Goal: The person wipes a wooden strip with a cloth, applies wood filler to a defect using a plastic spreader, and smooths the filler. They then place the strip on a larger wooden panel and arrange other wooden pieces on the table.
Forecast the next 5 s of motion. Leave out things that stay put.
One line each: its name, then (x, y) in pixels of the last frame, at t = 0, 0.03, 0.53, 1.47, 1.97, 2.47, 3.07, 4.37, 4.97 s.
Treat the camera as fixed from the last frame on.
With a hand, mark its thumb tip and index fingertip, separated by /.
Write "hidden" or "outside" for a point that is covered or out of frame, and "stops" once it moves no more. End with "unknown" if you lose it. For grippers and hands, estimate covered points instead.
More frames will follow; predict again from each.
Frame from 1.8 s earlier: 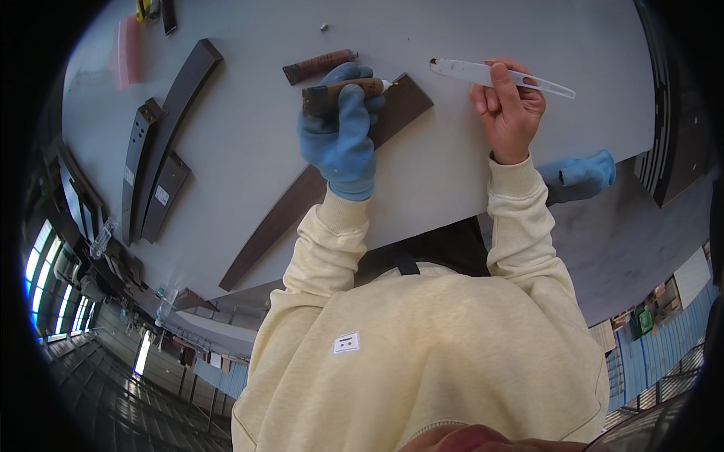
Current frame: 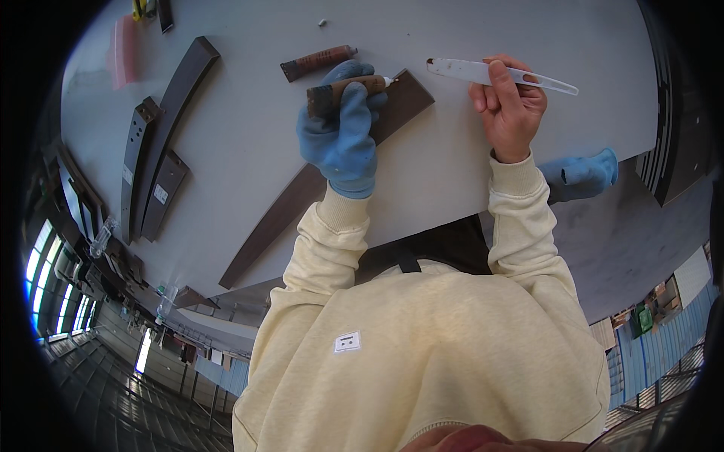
brown filler tube with white nozzle: (345, 93) (345, 93) (344, 94) (342, 96) (341, 95) (344, 93) (342, 94) (338, 96) (259, 19)
left hand: (351, 85)/(349, 65) (351, 85)/(349, 65) (352, 89)/(345, 69) (349, 91)/(344, 72) (349, 90)/(344, 72) (353, 88)/(347, 72) (352, 89)/(344, 72) (346, 90)/(340, 72) (242, 23)/(257, 16)

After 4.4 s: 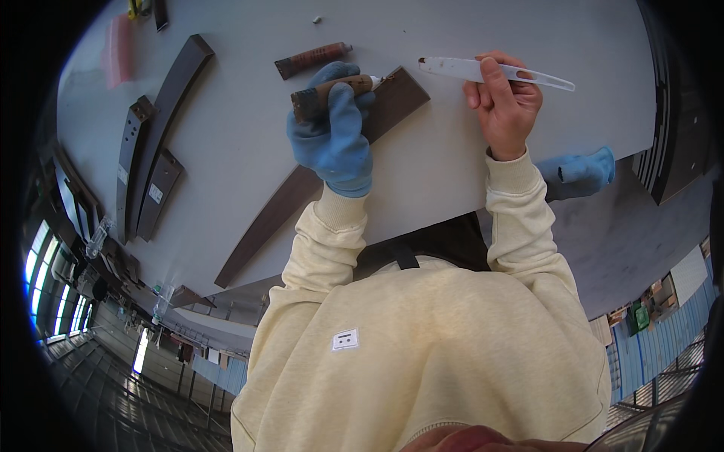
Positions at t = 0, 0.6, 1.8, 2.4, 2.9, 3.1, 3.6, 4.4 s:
brown filler tube with white nozzle: (333, 93) (252, 15) (231, 22) stops
white plastic spreader: (497, 71) (495, 68) (602, 136) (620, 321) (561, 435) (568, 420) (558, 411) (562, 408)
long curved dark wooden strip: (309, 181) (309, 181) (374, 225) (373, 383) (364, 390) (360, 396) (357, 403) (354, 402)
left hand: (340, 87)/(335, 69) (237, 21)/(252, 13) (403, 220)/(376, 160) (413, 355)/(413, 303) (402, 368)/(404, 319) (399, 371)/(403, 329) (395, 378)/(401, 339) (394, 375)/(399, 335)
right hand: (489, 65)/(477, 60) (482, 58)/(475, 57) (582, 131)/(574, 125) (607, 318)/(605, 302) (545, 435)/(552, 423) (555, 421)/(572, 408) (558, 415)/(562, 400) (570, 411)/(562, 398)

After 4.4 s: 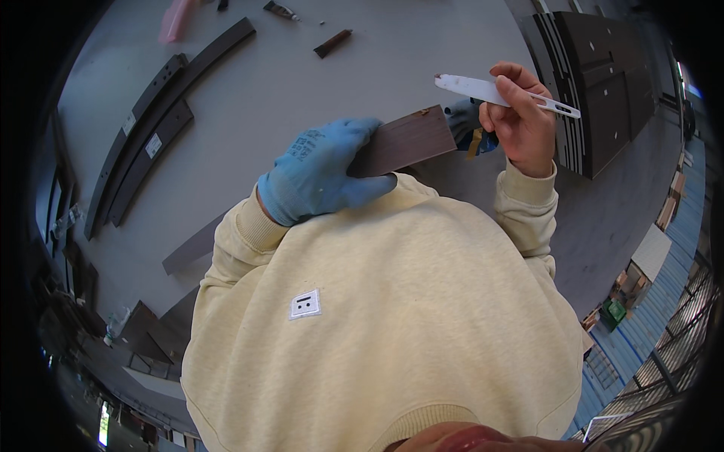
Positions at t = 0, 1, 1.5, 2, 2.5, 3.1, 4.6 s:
white plastic spreader: (507, 95) (478, 86) (472, 87) (471, 86) (471, 86) (479, 68) (485, 87)
right hand: (506, 82)/(491, 77) (473, 90)/(465, 81) (464, 91)/(462, 85) (453, 95)/(458, 90) (451, 96)/(456, 92) (457, 70)/(462, 69) (458, 94)/(465, 90)

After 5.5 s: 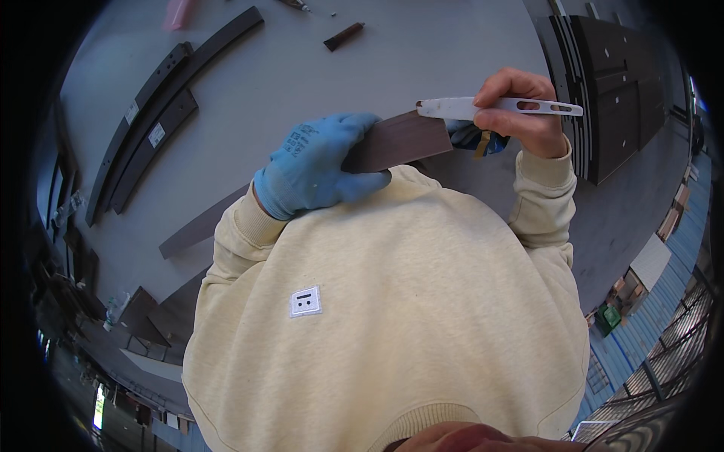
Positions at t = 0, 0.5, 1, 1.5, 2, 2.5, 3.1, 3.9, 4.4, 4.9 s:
white plastic spreader: (499, 106) (493, 90) (491, 103) (497, 77) (487, 113) (481, 127) (481, 127) (485, 92) (489, 90) (479, 87)
long curved dark wooden strip: (355, 155) (357, 160) (356, 162) (359, 167) (352, 165) (356, 175) (358, 177) (350, 173) (347, 143) (283, 155)
left hand: (381, 178)/(379, 128) (385, 183)/(379, 140) (381, 186)/(381, 135) (381, 194)/(384, 143) (380, 194)/(384, 150) (384, 205)/(388, 154) (386, 207)/(390, 155) (376, 204)/(383, 150) (375, 163)/(373, 116) (372, 136)/(367, 108)
right hand: (477, 121)/(477, 103) (469, 104)/(469, 92) (476, 120)/(475, 104) (473, 86)/(474, 76) (472, 129)/(465, 102) (457, 143)/(458, 128) (455, 137)/(458, 125) (462, 88)/(465, 83) (479, 81)/(476, 78) (473, 77)/(467, 75)

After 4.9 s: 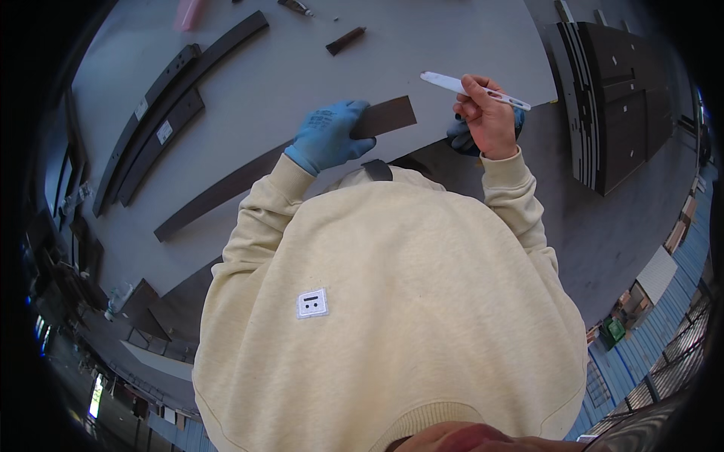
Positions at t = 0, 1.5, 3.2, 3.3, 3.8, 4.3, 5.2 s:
white plastic spreader: (475, 89) (451, 76) (432, 18) (430, 15) outside (415, 17) (482, 53)
long curved dark wooden strip: (283, 155) (350, 155) (284, 125) stops
beige wiping cloth: hidden hidden outside outside outside (351, 8) (304, 77)
left hand: (370, 138)/(365, 111) (377, 172)/(379, 136) outside outside outside outside (238, 59)/(239, 53)
right hand: (468, 78)/(464, 77) (458, 49)/(454, 71) (421, 16)/(419, 15) (422, 13)/(419, 11) outside (379, 6)/(382, 12) (475, 49)/(471, 55)

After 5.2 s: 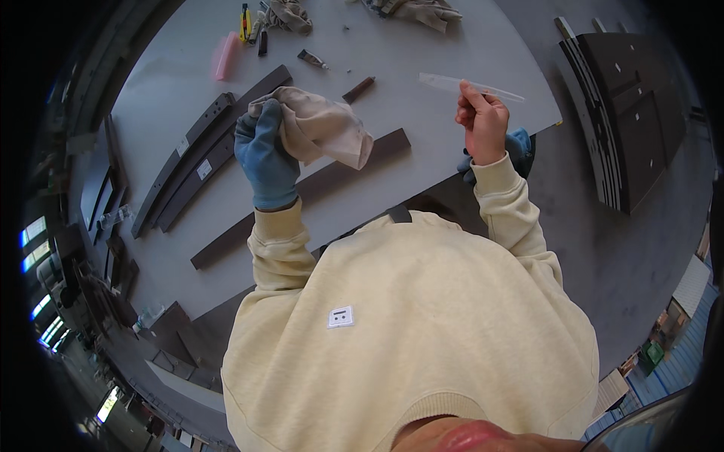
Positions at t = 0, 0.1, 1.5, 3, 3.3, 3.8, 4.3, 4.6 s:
long curved dark wooden strip: (307, 189) (307, 189) (307, 189) (318, 180) (303, 194) (383, 195) (378, 198) (379, 202)
beige wiping cloth: (319, 125) (319, 129) (401, 172) (447, 193) (439, 193) (436, 156) (433, 168) (435, 173)
left hand: (265, 111)/(265, 106) (270, 116)/(272, 109) (368, 163)/(387, 158) (386, 163)/(371, 134) (387, 179)/(379, 149) (394, 211)/(389, 181) (392, 216)/(389, 180) (390, 219)/(392, 184)
right hand: (465, 85)/(463, 91) (465, 81)/(461, 85) (423, 202)/(428, 196) (466, 184)/(463, 183) (448, 174)/(452, 169) (439, 172)/(430, 163) (433, 188)/(428, 171) (433, 194)/(429, 177)

